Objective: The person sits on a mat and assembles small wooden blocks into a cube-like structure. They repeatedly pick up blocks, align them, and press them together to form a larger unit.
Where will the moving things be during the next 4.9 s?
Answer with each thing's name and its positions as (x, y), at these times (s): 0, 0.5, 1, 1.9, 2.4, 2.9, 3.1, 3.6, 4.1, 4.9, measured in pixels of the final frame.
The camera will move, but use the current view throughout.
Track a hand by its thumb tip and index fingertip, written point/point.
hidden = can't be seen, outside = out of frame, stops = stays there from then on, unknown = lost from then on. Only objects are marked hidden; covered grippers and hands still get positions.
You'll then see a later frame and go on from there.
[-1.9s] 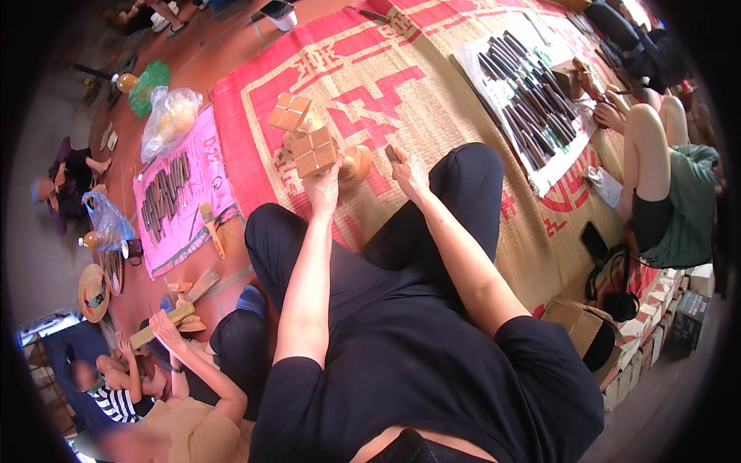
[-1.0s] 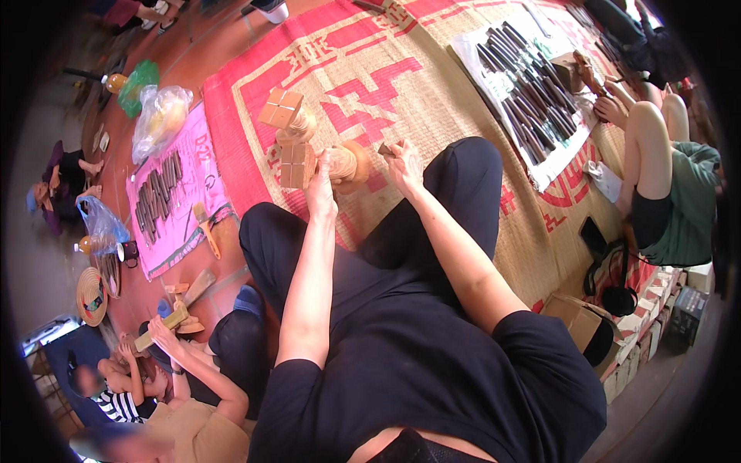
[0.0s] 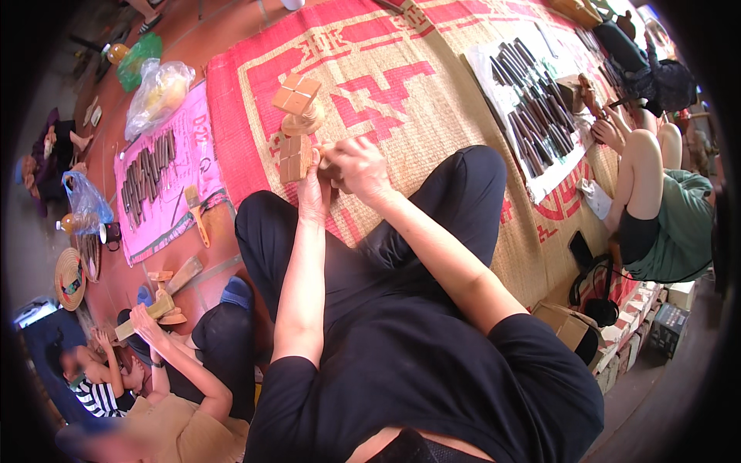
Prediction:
carved wooden pedestal with square block top: (308, 161) (312, 160) (322, 159) (329, 163) (346, 166) (346, 168) (348, 167) (366, 172) (347, 170) (359, 174)
small folded piece of sandpaper: (324, 154) (332, 152) (356, 166) (365, 152) hidden hidden hidden hidden hidden hidden
left hand: (313, 153)/(322, 145) (325, 155)/(330, 146) (319, 155)/(325, 145) (335, 158)/(336, 147) (359, 169)/(352, 154) (360, 170)/(357, 155) (357, 168)/(352, 152) (381, 174)/(378, 157) (364, 168)/(353, 158) (364, 188)/(362, 175)
right hand: (345, 164)/(335, 152) (353, 166)/(343, 156) (364, 172)/(356, 164) (376, 156)/(365, 147) (370, 152)/(361, 144) (375, 163)/(366, 155) (380, 161)/(370, 150) (380, 167)/(376, 154) (370, 165)/(365, 150) (374, 175)/(372, 162)

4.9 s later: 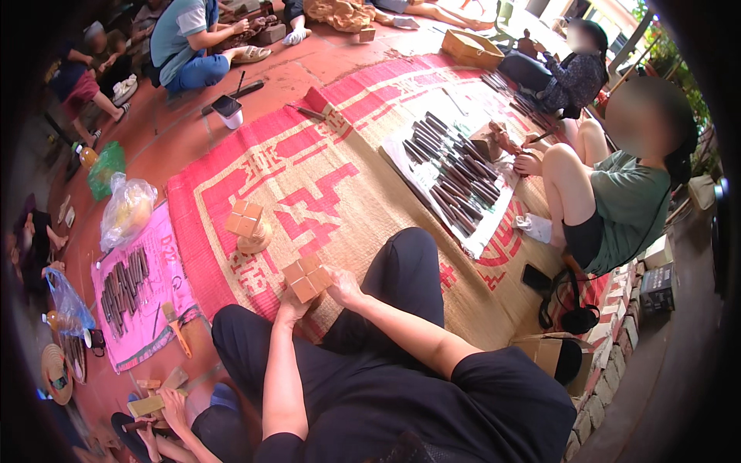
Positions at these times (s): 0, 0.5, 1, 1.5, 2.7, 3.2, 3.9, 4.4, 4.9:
left hand: (317, 291)/(313, 280) (317, 280)/(311, 271) (312, 278)/(305, 271) stops
right hand: (322, 278)/(318, 268) (326, 279)/(327, 279) (327, 279)/(327, 275) (328, 281)/(327, 276) (325, 286)/(324, 272) (323, 288)/(322, 274) (328, 287)/(323, 275) (329, 282)/(328, 278) (327, 279)/(329, 278)

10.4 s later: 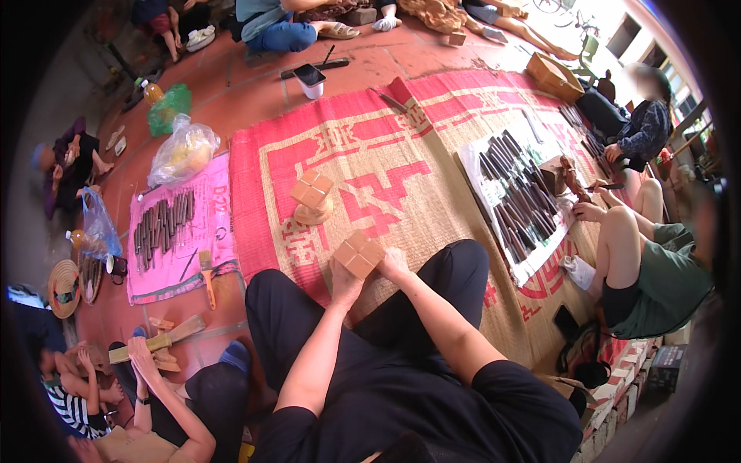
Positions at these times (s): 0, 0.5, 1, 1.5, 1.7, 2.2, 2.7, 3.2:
right hand: (378, 257)/(374, 252) (372, 253)/(371, 252) (367, 251)/(364, 246) stops

